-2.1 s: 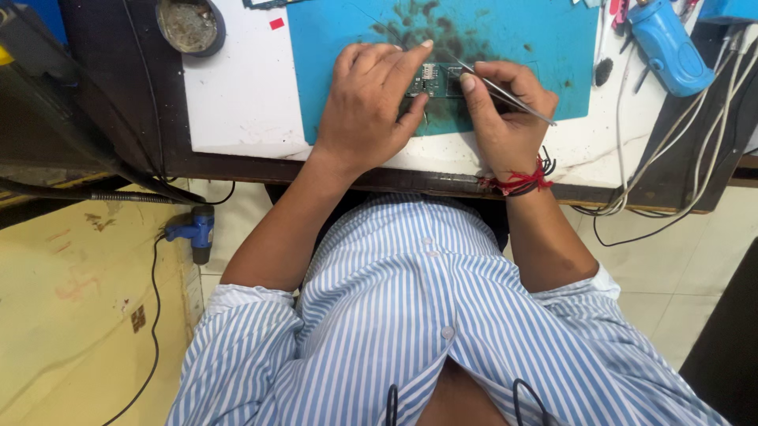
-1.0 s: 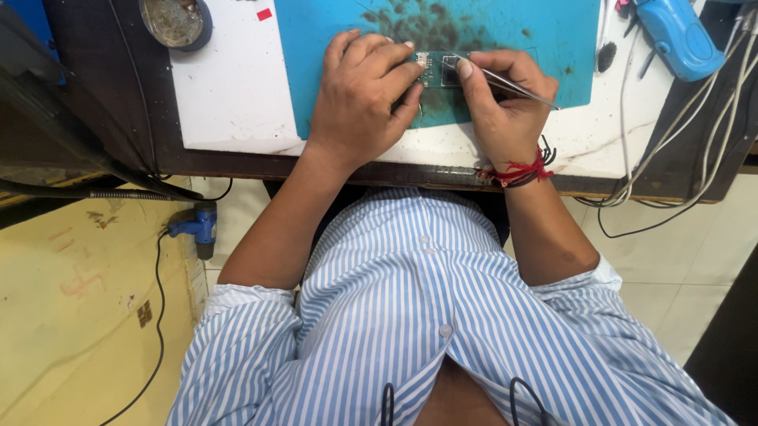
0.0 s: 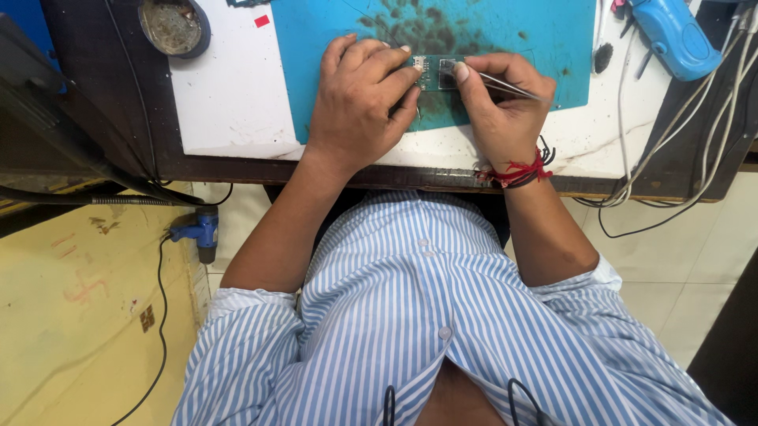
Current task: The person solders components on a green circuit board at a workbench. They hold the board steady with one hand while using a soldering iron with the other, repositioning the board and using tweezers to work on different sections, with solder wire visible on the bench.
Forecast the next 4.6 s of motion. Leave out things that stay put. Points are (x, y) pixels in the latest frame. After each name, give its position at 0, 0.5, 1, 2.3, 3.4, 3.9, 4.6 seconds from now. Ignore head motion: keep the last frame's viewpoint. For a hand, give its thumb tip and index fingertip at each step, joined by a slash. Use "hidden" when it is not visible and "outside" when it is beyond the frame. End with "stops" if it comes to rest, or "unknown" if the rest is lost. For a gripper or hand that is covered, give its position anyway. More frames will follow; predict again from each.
green circuit board: (434, 72) (432, 73) (432, 73) (432, 72) (433, 73) (433, 73) (427, 45)
metal tweezers: (497, 84) (497, 84) (500, 85) (502, 84) (509, 101) (502, 58) (528, 106)
left hand: (416, 91)/(417, 71) (416, 92)/(416, 69) (415, 92)/(416, 69) (415, 93)/(415, 71) (440, 114)/(430, 103) (416, 139)/(395, 134) (430, 84)/(416, 15)
right hand: (463, 66)/(467, 64) (460, 67)/(466, 61) (460, 67)/(466, 59) (462, 66)/(466, 61) (481, 97)/(485, 89) (471, 85)/(486, 49) (506, 70)/(504, 58)

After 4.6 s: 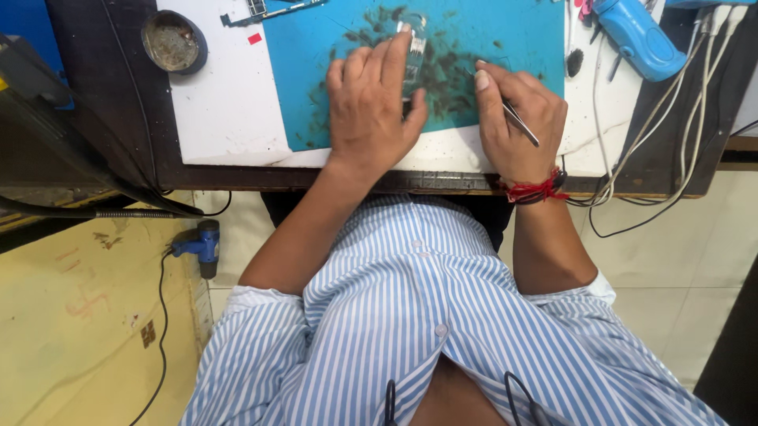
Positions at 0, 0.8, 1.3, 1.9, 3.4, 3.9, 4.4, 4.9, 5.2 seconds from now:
green circuit board: (410, 57) (397, 74) stops
metal tweezers: (510, 111) (472, 111) (474, 108) stops
left hand: (417, 94)/(400, 31) (395, 95)/(397, 47) (396, 94)/(397, 55) (394, 93)/(397, 60) stops
right hand: (487, 78)/(485, 67) (438, 89)/(439, 80) (443, 85)/(442, 76) (441, 85)/(442, 75) (440, 84)/(442, 79) (443, 83)/(444, 77) stops

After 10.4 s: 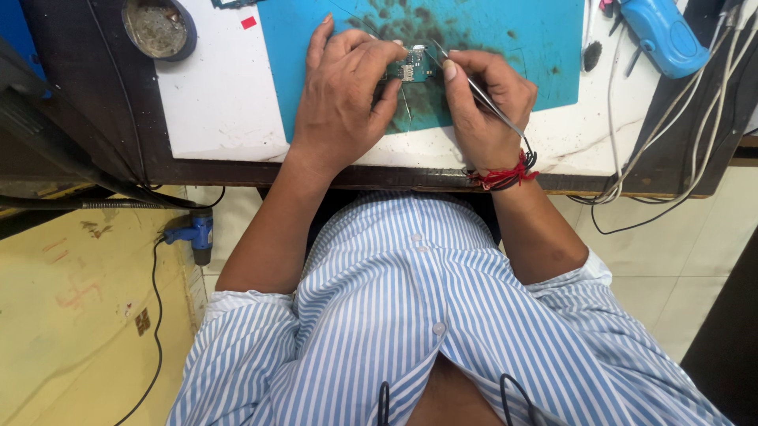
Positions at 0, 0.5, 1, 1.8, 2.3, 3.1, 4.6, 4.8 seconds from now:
metal tweezers: (477, 89) (478, 90) (491, 102) (501, 86) (477, 104) stops
left hand: (398, 82)/(402, 52) (398, 83)/(402, 53) (426, 119)/(416, 104) (426, 92)/(412, 46) (415, 99)/(402, 55) stops
right hand: (452, 63)/(452, 55) (453, 66)/(455, 58) (463, 91)/(461, 78) (468, 64)/(481, 48) (438, 91)/(441, 82) stops

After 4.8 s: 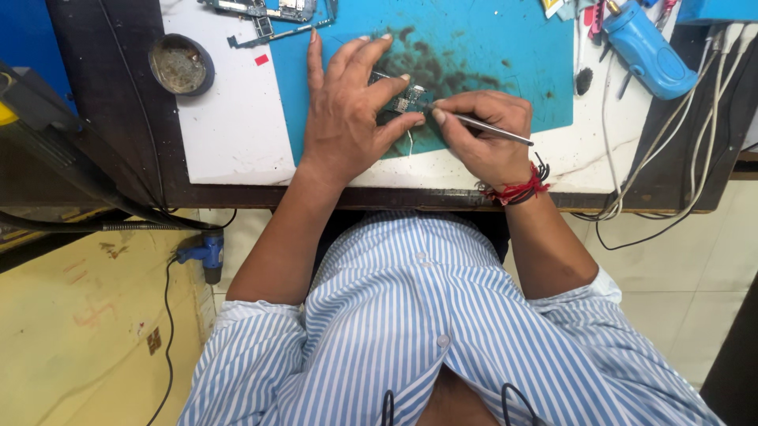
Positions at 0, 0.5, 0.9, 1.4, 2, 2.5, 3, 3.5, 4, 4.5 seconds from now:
green circuit board: (397, 96) (397, 91) (397, 91) (400, 80) (417, 87) stops
metal tweezers: (477, 124) (481, 130) (491, 123) (481, 105) (482, 112) (473, 124) (472, 127) (478, 122) (473, 123) (471, 125)
left hand: (421, 122)/(403, 82) (419, 131)/(417, 114) (401, 131)/(378, 135) (420, 118)/(385, 61) (400, 114)/(403, 56) (396, 114)/(399, 61) (396, 111)/(402, 64) stops
right hand: (440, 112)/(442, 105) (436, 127)/(437, 117) (455, 102)/(458, 73) (470, 87)/(459, 54) (452, 103)/(456, 83) (439, 110)/(441, 100) (440, 114)/(441, 105) (445, 105)/(445, 96) (440, 108)/(441, 101) (439, 109)/(441, 99)

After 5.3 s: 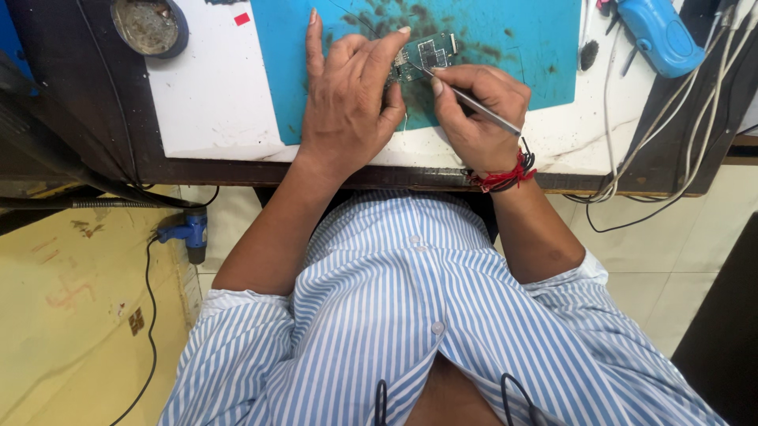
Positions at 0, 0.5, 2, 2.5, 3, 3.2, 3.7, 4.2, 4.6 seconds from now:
metal tweezers: (468, 101) (472, 100) (500, 80) (499, 97) (502, 90) (485, 95) (481, 96) (484, 98) (475, 115)
left hand: (389, 85)/(402, 27) (389, 86)/(402, 29) (408, 100)/(402, 40) (402, 114)/(389, 114) (392, 76)/(360, 1) (414, 90)/(388, 28) (412, 85)/(395, 42) (412, 86)/(396, 42) (419, 111)/(414, 67)
right hand: (440, 82)/(440, 73) (442, 77)/(444, 69) (471, 73)/(463, 64) (480, 91)/(468, 88) (475, 66)/(488, 46) (456, 72)/(463, 51) (455, 70)/(454, 57) (454, 68)/(455, 56) (440, 111)/(443, 96)

